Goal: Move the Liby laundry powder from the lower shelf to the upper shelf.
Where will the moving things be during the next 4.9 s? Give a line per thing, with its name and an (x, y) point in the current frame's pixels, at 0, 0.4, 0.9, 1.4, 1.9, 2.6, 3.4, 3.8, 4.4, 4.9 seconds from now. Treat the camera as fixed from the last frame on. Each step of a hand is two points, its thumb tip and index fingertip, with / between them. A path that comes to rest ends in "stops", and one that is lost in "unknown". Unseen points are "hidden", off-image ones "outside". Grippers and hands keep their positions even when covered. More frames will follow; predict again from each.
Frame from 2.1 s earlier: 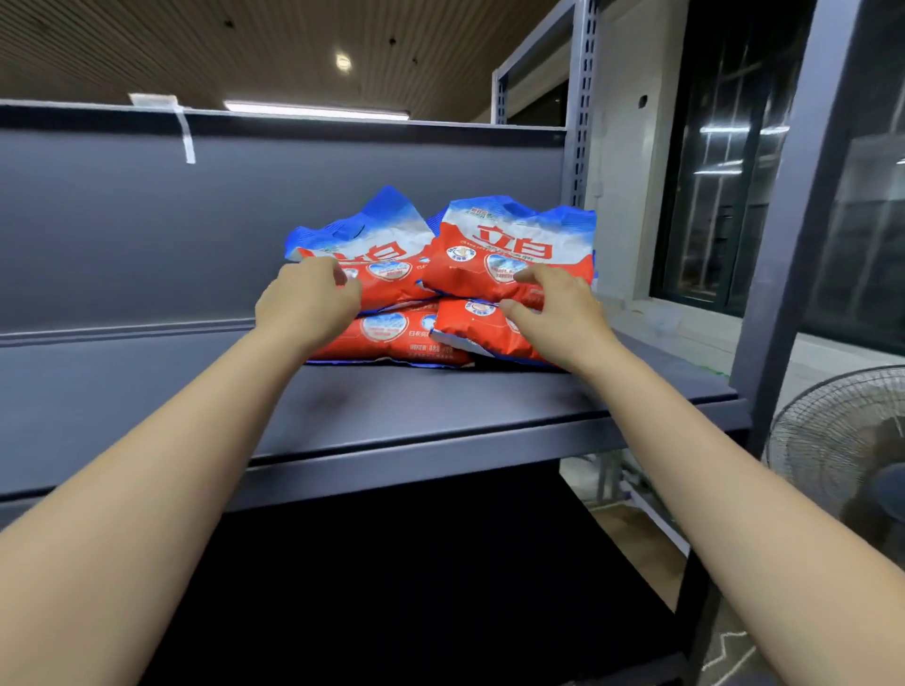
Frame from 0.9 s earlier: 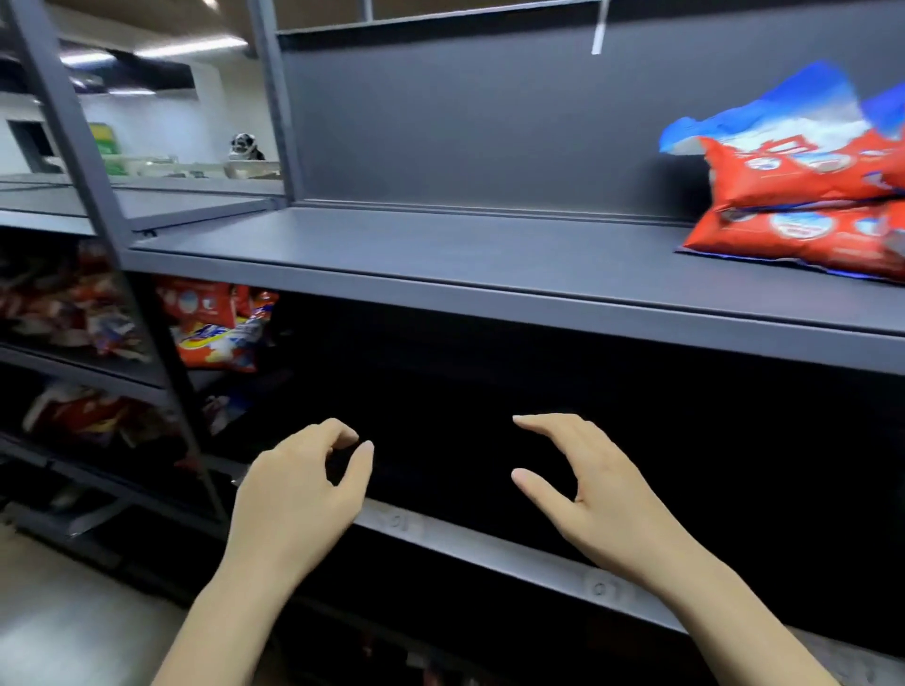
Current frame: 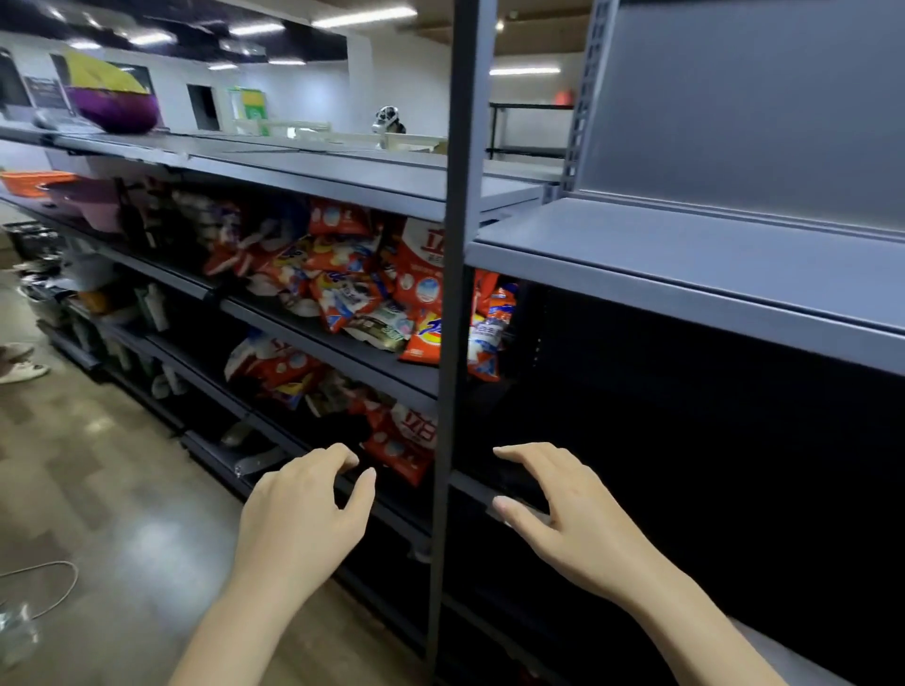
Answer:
red, white and blue Liby powder bag: (339, 218) (339, 218) (339, 218) (339, 218) (339, 218) (339, 218) (340, 221) (341, 223) (329, 245) (295, 270)
red, white and blue Liby powder bag: (423, 265) (423, 265) (423, 265) (423, 265) (423, 265) (423, 265) (423, 265) (429, 262) (401, 276) (313, 309)
left hand: (375, 462)/(364, 460) (286, 366)/(282, 367) (255, 310)/(254, 313) (225, 272)/(227, 276) (266, 252)/(268, 253) (308, 225)/(315, 228) unknown
right hand: (495, 495)/(488, 445) (374, 394)/(375, 364) (327, 342)/(337, 322) (292, 308)/(311, 292) (320, 276)/(337, 259) (340, 252)/(361, 246) unknown

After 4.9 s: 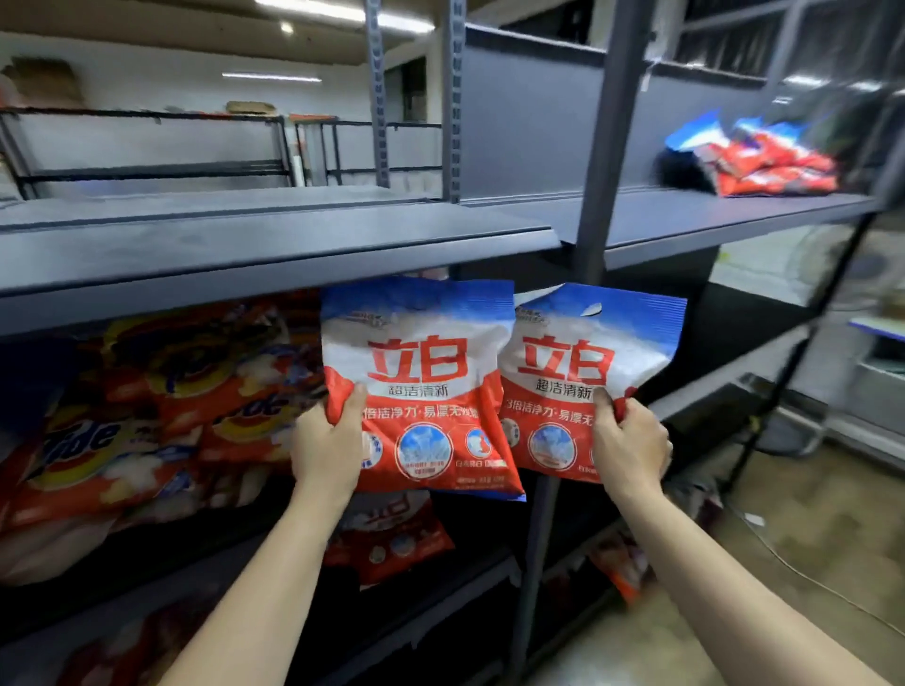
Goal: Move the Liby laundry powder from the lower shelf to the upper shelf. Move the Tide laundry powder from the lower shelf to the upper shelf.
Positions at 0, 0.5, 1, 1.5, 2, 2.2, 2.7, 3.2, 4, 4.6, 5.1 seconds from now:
red, white and blue Liby powder bag: (420, 385) (656, 346) (758, 210) (780, 137) (773, 141) (770, 141) (748, 166) (730, 169) (755, 163) stops
red, white and blue Liby powder bag: (577, 379) (853, 374) outside outside outside outside outside (814, 162) (839, 157) stops
left hand: (364, 378)/(374, 399) (610, 331)/(617, 348) (745, 205)/(730, 226) (782, 135)/(769, 148) (772, 133)/(760, 144) (772, 136)/(761, 145) (753, 157)/(750, 169) (743, 166)/(718, 170) (798, 175)/(777, 162) (809, 173)/(795, 180) (806, 223)/(792, 230)
right hand: (604, 383)/(602, 421) (884, 380)/(860, 407) outside outside outside outside outside (830, 164)/(851, 152) (822, 178)/(822, 160) (836, 194)/(828, 181) (836, 242)/(820, 226)

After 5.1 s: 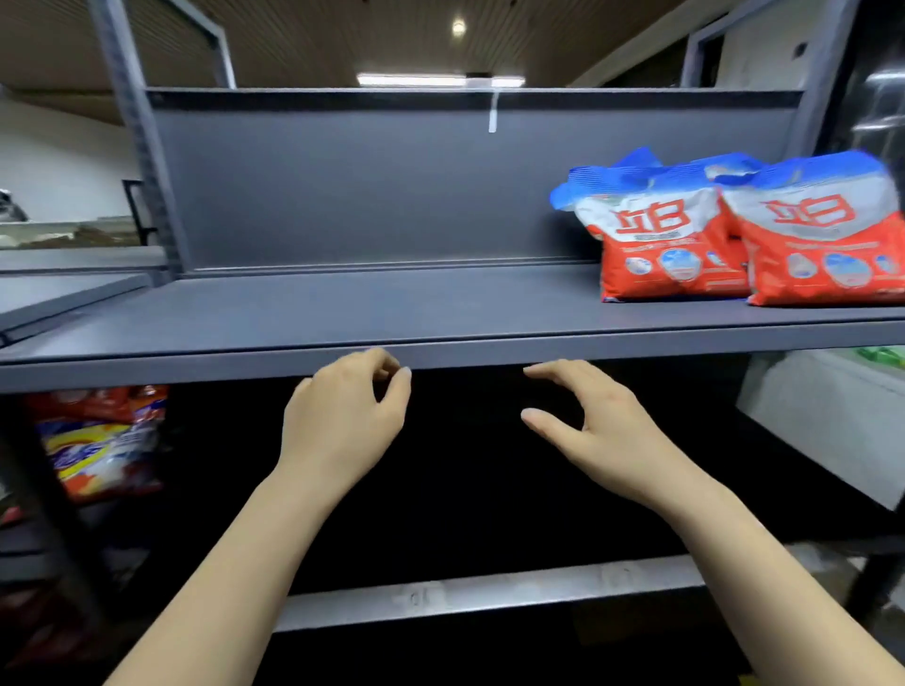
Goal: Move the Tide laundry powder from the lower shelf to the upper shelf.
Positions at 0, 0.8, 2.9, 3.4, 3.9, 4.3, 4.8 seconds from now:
left hand: (405, 365)/(401, 372) outside outside outside outside outside outside
right hand: (523, 412)/(521, 372) (78, 581)/(81, 538) outside outside outside outside outside

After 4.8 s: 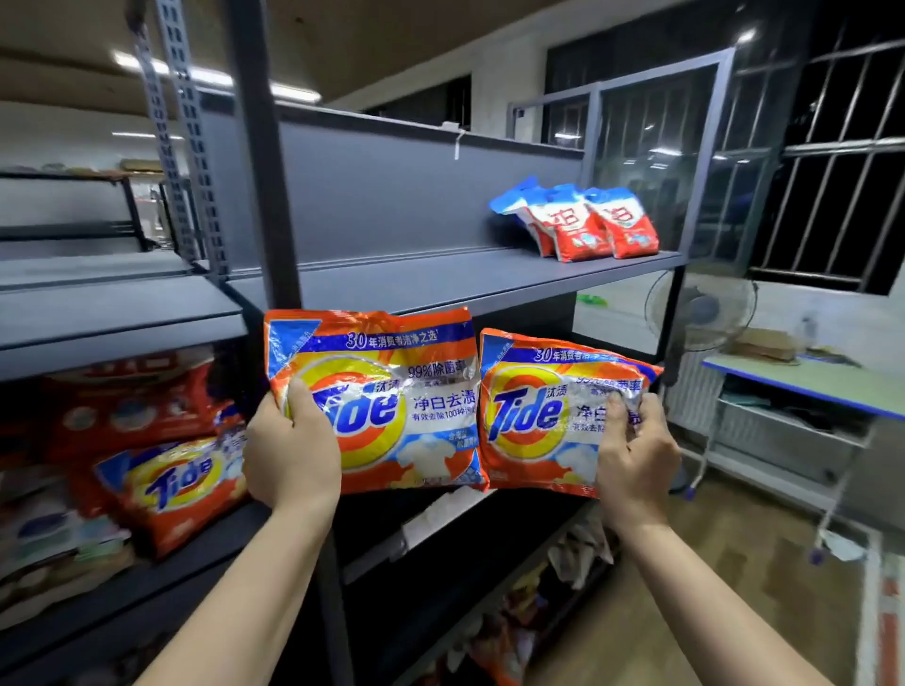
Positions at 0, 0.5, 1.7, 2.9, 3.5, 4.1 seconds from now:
orange Tide powder bag: (376, 400) (471, 234) (462, 248) (439, 249) stops
orange Tide powder bag: (561, 416) (643, 325) (547, 215) (505, 240) stops
left hand: (285, 381)/(308, 401) (417, 218)/(419, 230) (456, 234)/(437, 234) (468, 242)/(456, 246) (418, 290)/(402, 294) (116, 545)/(79, 559)
right hand: (618, 395)/(616, 417) (701, 297)/(696, 310) (586, 188)/(589, 201) (521, 242)/(512, 233) (494, 289)/(483, 278) (309, 481)/(287, 460)

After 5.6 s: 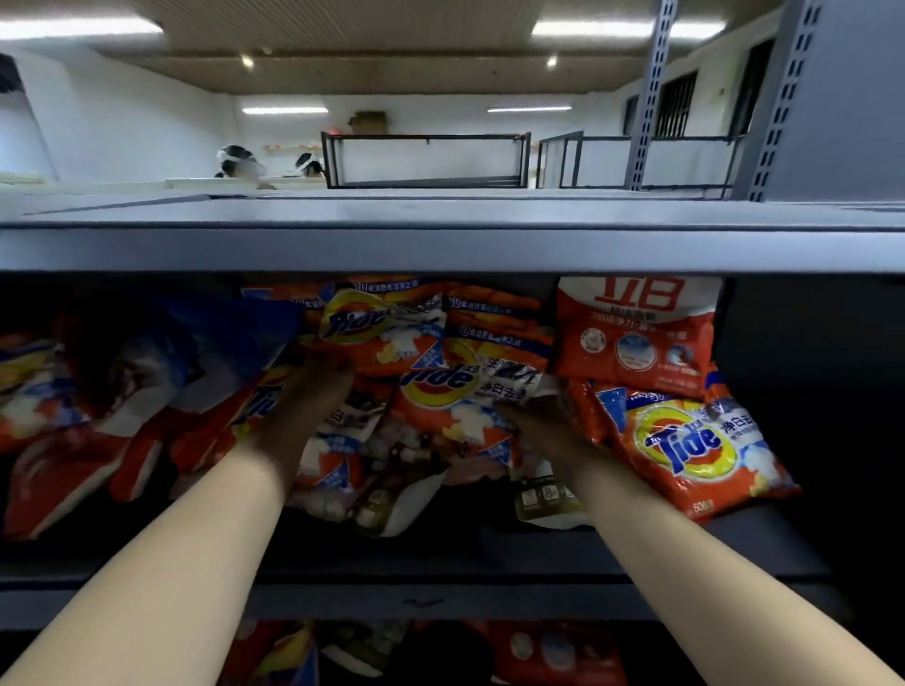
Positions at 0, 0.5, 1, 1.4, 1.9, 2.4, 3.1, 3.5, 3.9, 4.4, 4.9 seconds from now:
orange Tide powder bag: (376, 328) (391, 351) (386, 363) (527, 428) outside outside outside outside outside outside outside
orange Tide powder bag: (464, 396) (477, 405) (541, 417) (717, 461) outside hidden hidden hidden outside outside outside
right hand: (493, 407)/(497, 402) (516, 382)/(499, 389) (604, 389)/(588, 404) (789, 400)/(793, 469) outside unknown

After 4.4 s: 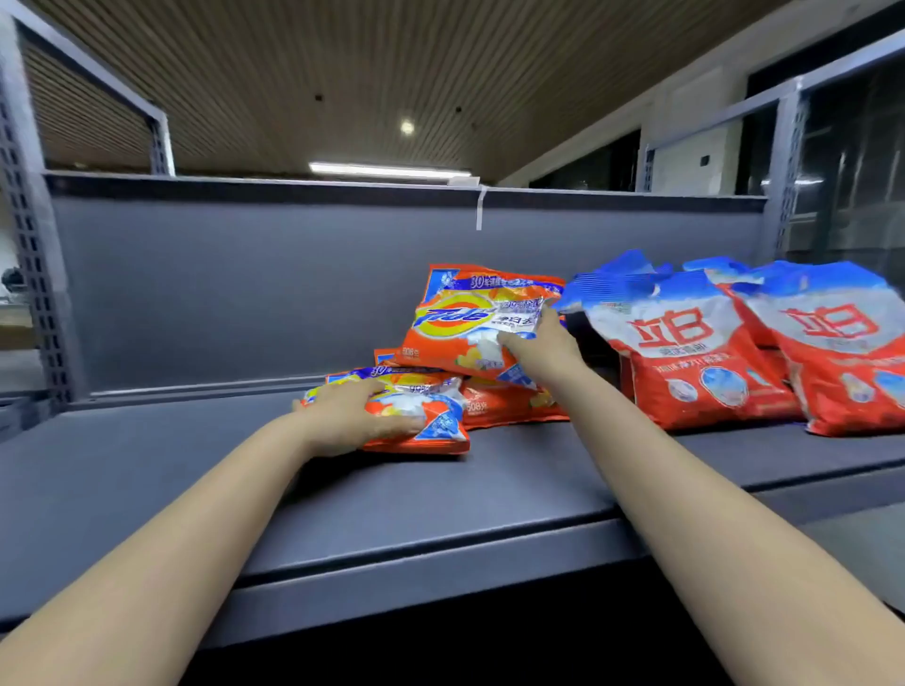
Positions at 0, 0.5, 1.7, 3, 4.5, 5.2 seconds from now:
orange Tide powder bag: (389, 412) (386, 413) (375, 462) hidden hidden hidden
orange Tide powder bag: (481, 322) (459, 327) (476, 382) hidden hidden hidden
left hand: (424, 419)/(393, 385) (434, 429)/(408, 390) (102, 626)/(95, 606) outside outside outside
right hand: (498, 332)/(542, 310) (544, 345)/(533, 310) (431, 574)/(421, 526) outside outside outside

